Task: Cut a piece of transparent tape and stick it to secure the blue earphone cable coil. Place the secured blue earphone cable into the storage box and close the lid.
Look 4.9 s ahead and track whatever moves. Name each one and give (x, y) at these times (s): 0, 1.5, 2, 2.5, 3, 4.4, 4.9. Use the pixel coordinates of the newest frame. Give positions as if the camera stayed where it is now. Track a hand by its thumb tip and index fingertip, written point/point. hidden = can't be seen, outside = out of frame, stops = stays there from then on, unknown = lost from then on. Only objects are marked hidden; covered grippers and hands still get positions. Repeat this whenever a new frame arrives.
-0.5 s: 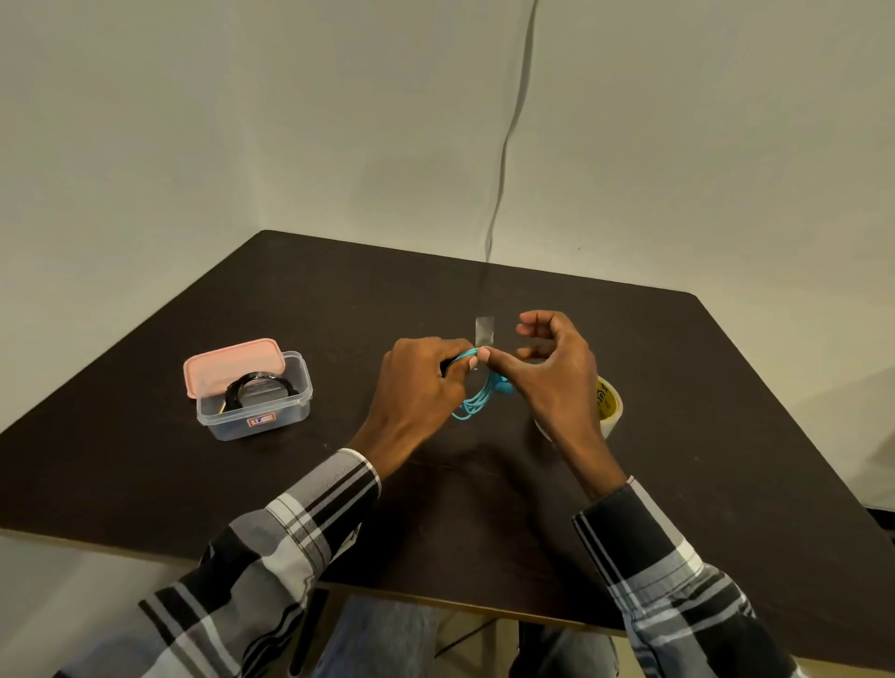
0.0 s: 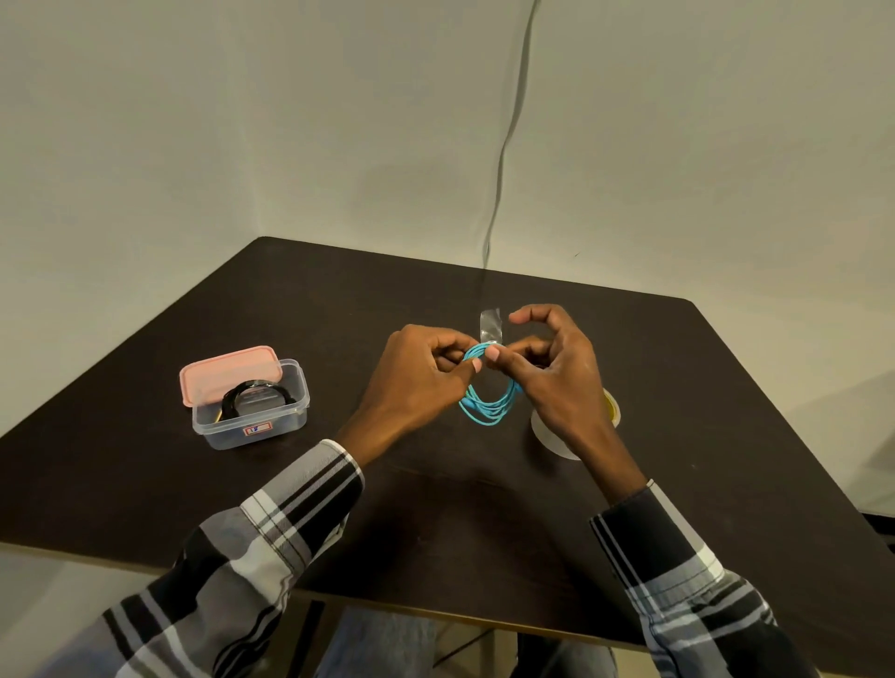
coiled blue earphone cable: (488, 386) (479, 389) (482, 396) (485, 406) (488, 405) (342, 361) (264, 381)
piece of transparent tape: (491, 328) (477, 365) hidden hidden hidden hidden hidden
left hand: (481, 359)/(483, 346) (476, 356)/(471, 369) (475, 363)/(486, 377) (481, 369)/(492, 365) (497, 372)/(496, 371) (314, 339)/(317, 329) (230, 364)/(222, 368)
right hand: (489, 350)/(510, 320) (486, 361)/(482, 351) (479, 380)/(483, 355) (490, 370)/(486, 365) (503, 371)/(495, 374) (370, 340)/(371, 339) (278, 351)/(279, 350)

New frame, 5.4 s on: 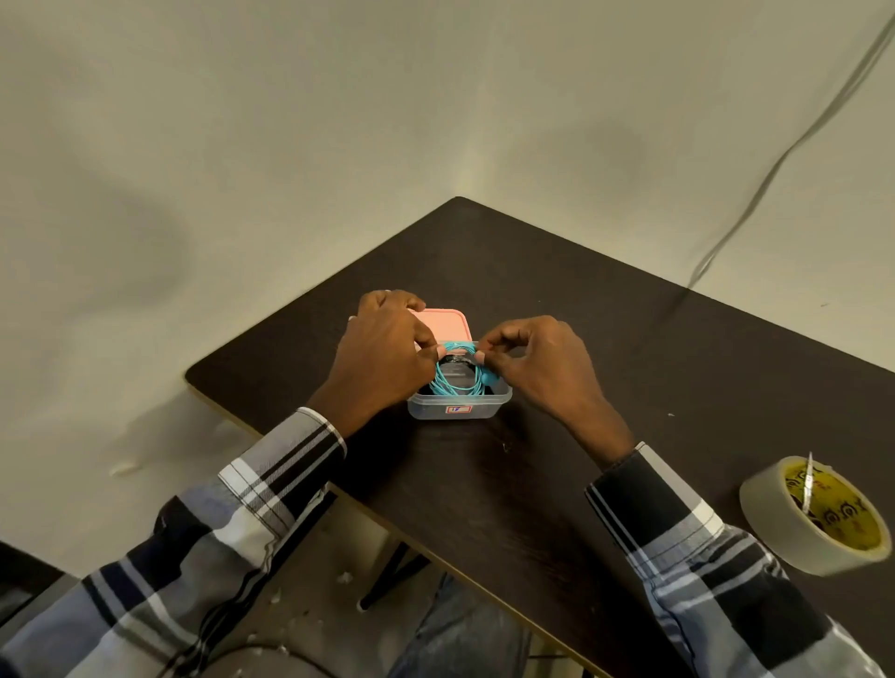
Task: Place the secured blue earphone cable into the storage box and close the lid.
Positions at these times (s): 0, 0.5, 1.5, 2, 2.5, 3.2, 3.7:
pink box lid: (436, 328) (432, 329) (445, 328) (432, 330) (460, 295) (481, 363) (478, 372)
left hand: (441, 344)/(430, 344) (453, 353)/(445, 354) (463, 341)/(446, 341) (397, 317)/(392, 320) (402, 279)/(405, 286) (430, 354)/(427, 346) (428, 363)/(431, 338)
right hand: (477, 348)/(477, 343) (499, 374)/(488, 353) (503, 342)/(499, 339) (487, 336)/(483, 340) (509, 315)/(504, 306) (535, 362)/(535, 350) (530, 373)/(530, 359)

